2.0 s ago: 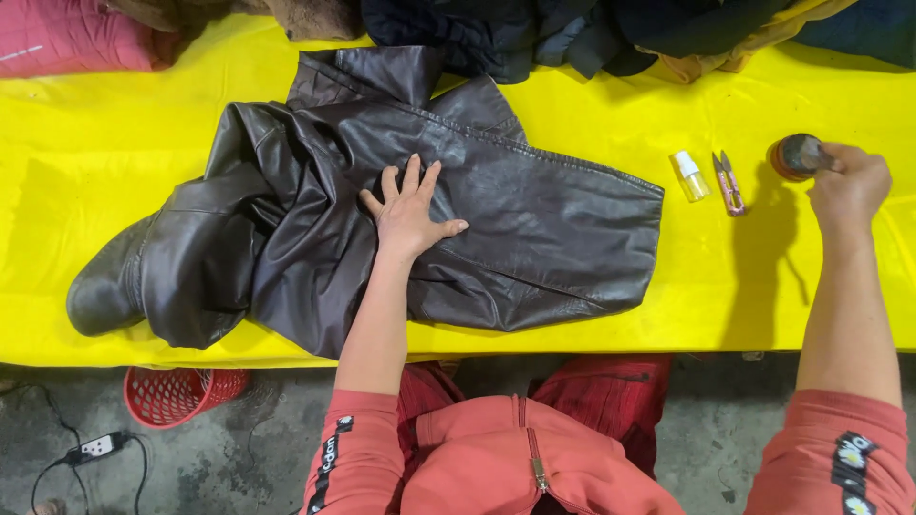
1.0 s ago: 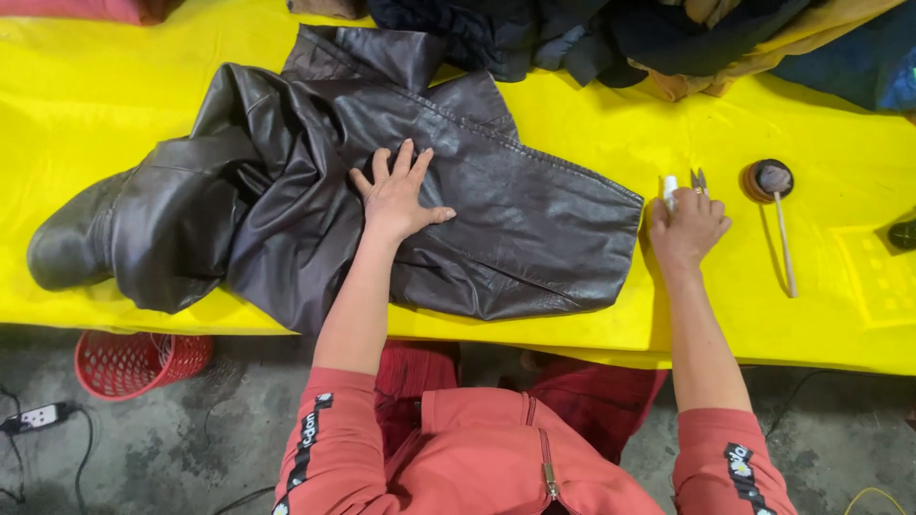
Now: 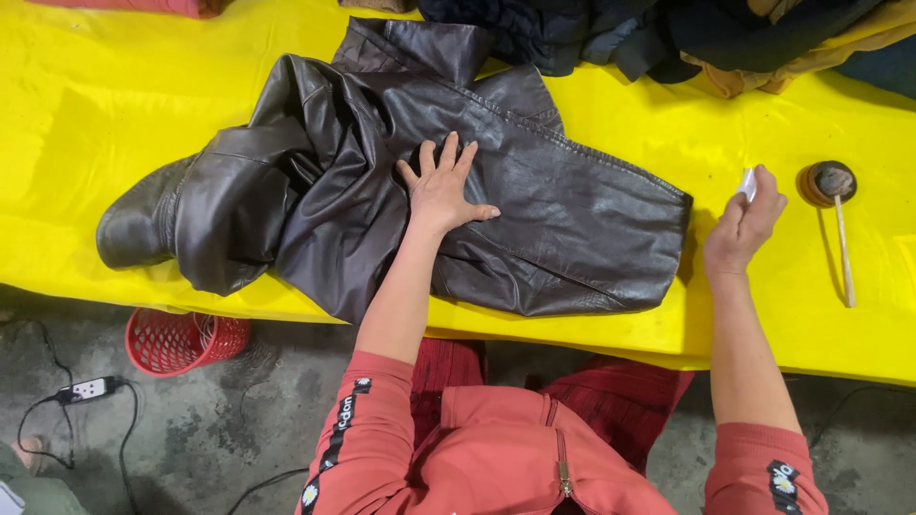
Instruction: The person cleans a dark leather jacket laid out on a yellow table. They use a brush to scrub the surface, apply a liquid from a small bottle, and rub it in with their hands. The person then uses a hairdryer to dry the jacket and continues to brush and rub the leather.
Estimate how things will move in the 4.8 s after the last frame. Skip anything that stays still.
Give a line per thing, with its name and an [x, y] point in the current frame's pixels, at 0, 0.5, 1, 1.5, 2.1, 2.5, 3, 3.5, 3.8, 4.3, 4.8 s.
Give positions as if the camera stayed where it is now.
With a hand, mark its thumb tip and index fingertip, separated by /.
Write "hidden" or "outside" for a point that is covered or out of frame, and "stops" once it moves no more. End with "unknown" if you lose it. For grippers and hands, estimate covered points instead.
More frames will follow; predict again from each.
small clear spray bottle with white cap: [747, 190] [601, 183] [573, 160] [525, 171] [566, 142] [596, 165] [575, 158] [546, 127] [542, 169] [630, 162] [605, 150]
right hand: [745, 198]/[761, 169] [591, 186]/[595, 156] [562, 162]/[564, 135] [504, 166]/[500, 158] [554, 123]/[553, 117] [580, 167]/[586, 138] [566, 165]/[562, 139] [530, 133]/[536, 109] [526, 167]/[530, 144] [617, 164]/[628, 142] [594, 159]/[594, 127]

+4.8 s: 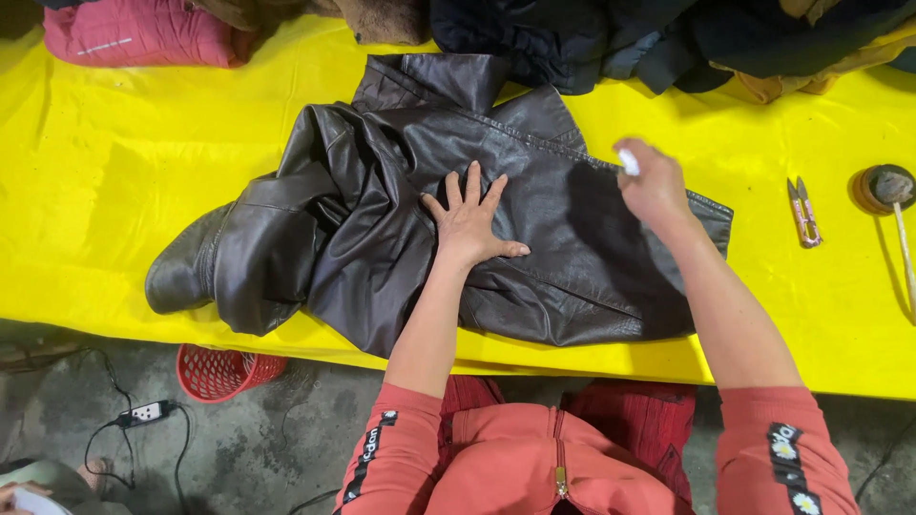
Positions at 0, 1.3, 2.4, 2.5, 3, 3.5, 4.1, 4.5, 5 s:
small clear spray bottle with white cap: [630, 164] [642, 175] [545, 204] [565, 192] [604, 155] [642, 201] [548, 239] [537, 208] [593, 269]
left hand: [522, 253]/[502, 177] [521, 252]/[502, 176] [510, 229]/[502, 177] [511, 230]/[501, 177] [512, 230]/[500, 177] [512, 227]/[501, 178] [491, 218]/[495, 178] [487, 218]/[493, 180] [497, 235]/[502, 185]
right hand: [618, 176]/[616, 145] [623, 191]/[639, 155] [526, 206]/[525, 179] [546, 190]/[550, 166] [590, 160]/[600, 132] [624, 210]/[631, 177] [535, 257]/[528, 218] [519, 214]/[523, 183] [585, 283]/[572, 261]

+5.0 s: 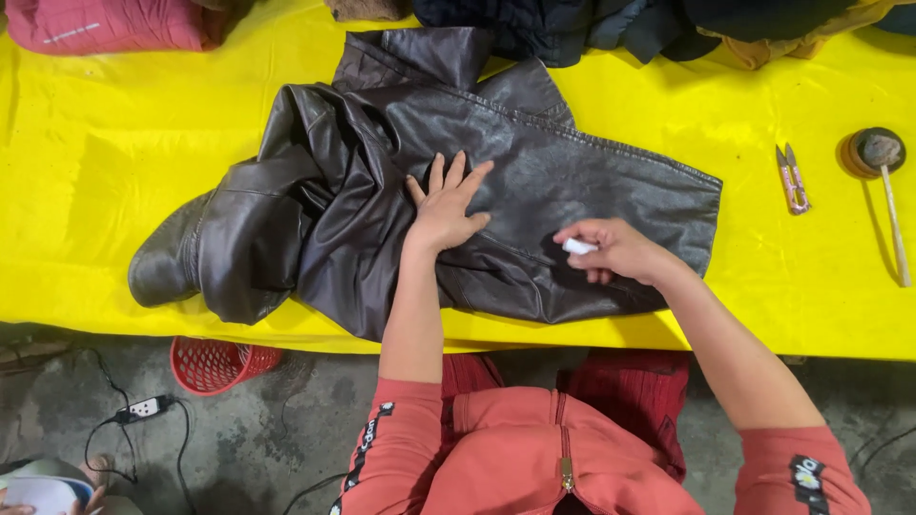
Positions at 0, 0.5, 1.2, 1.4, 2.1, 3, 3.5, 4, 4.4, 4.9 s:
small clear spray bottle with white cap: [582, 248] [515, 221] [551, 243] [518, 233] [583, 238] [586, 254] [637, 236] [653, 213] [602, 216] [597, 193]
left hand: [485, 217]/[488, 165] [480, 232]/[490, 187] [480, 226]/[489, 186] [484, 231]/[489, 185] [524, 261]/[515, 189] [528, 256]/[529, 194] stops
right hand: [575, 263]/[561, 241] [505, 229]/[491, 205] [545, 259]/[529, 244] [512, 244]/[499, 220] [566, 250]/[557, 220] [575, 271]/[557, 249] [629, 257]/[618, 223] [634, 219]/[633, 194] [587, 228]/[580, 204] [583, 214]/[582, 178]

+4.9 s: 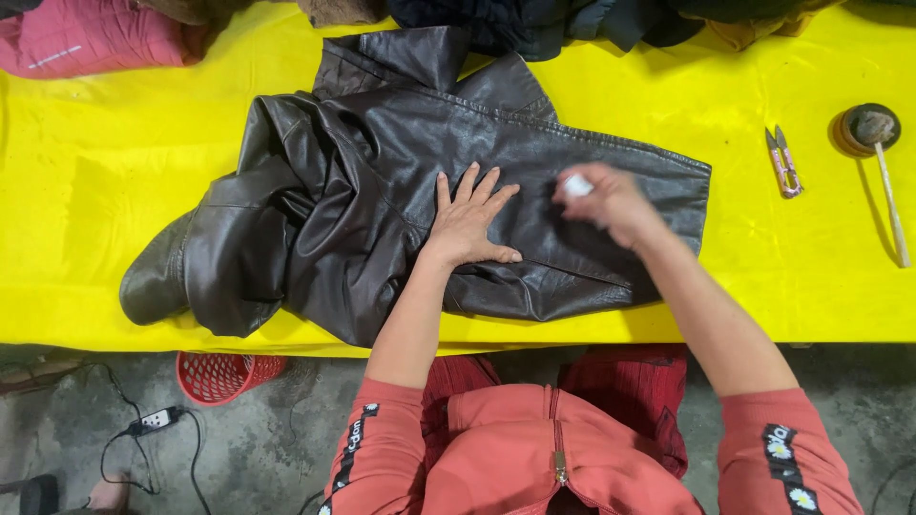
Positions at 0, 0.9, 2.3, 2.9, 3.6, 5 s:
small clear spray bottle with white cap: [580, 187] [662, 151] [810, 191] stops
left hand: [517, 261]/[515, 187] [521, 260]/[518, 189] [523, 254]/[504, 174] [522, 260]/[503, 176] [523, 267]/[515, 184] [477, 237]/[444, 173]
right hand: [569, 209]/[567, 172] [645, 150]/[656, 133] [522, 219]/[525, 175] [578, 207]/[594, 161] [578, 241]/[583, 241] [559, 188]/[568, 150]

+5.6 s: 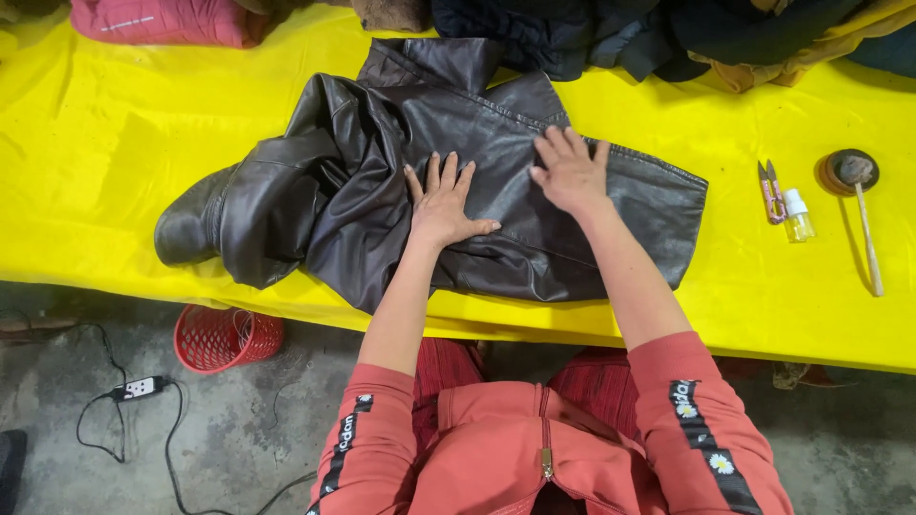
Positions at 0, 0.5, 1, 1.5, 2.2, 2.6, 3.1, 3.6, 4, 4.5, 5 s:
left hand: [497, 225]/[473, 159] [493, 207]/[470, 161] [492, 250]/[488, 216] [491, 258]/[499, 235] [496, 255]/[494, 225] [524, 189]/[516, 143] [540, 204]/[537, 165] [581, 311]/[592, 270] [580, 302]/[591, 271] [512, 361]/[526, 346] [517, 152]/[523, 113]
right hand: [530, 168]/[535, 138] [563, 275]/[560, 243] [631, 278]/[638, 268] [622, 229]/[629, 195] [591, 229]/[634, 171] [591, 229]/[635, 172] [594, 221]/[629, 175] [630, 247]/[638, 213] [580, 203]/[581, 175] [607, 239]/[613, 235] [576, 163]/[584, 160]

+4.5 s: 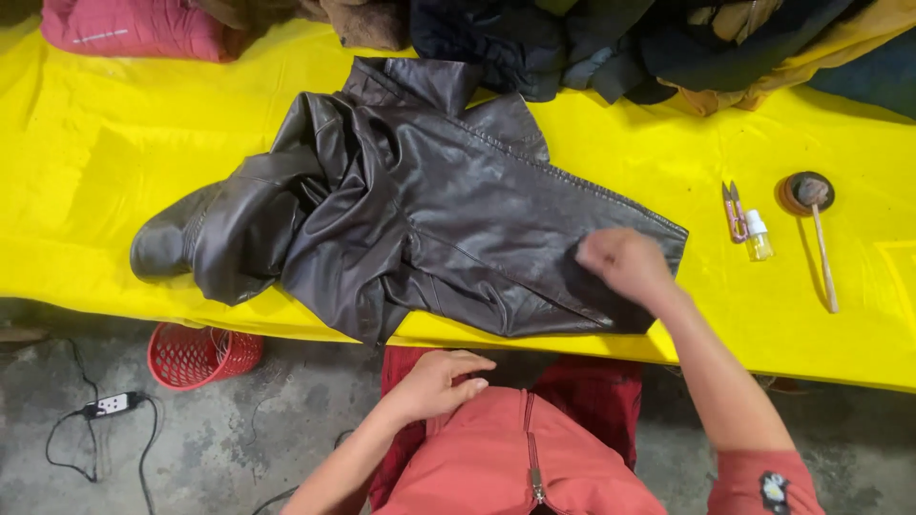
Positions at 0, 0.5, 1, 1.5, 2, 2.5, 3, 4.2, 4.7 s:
left hand: [483, 381]/[498, 367] [492, 172]/[497, 134] [489, 172]/[491, 139] [522, 178]/[524, 163] [521, 177]/[524, 168] [521, 180]/[526, 180] [503, 172]/[503, 157] [528, 198]/[520, 153] [520, 189]/[518, 145]
right hand: [578, 258]/[584, 254] [549, 183]/[557, 180] [555, 180]/[559, 183] [548, 184]/[558, 189] [552, 182]/[552, 181] [552, 183]/[552, 189] [557, 186]/[556, 181] [529, 266]/[528, 225] [539, 267]/[542, 227]

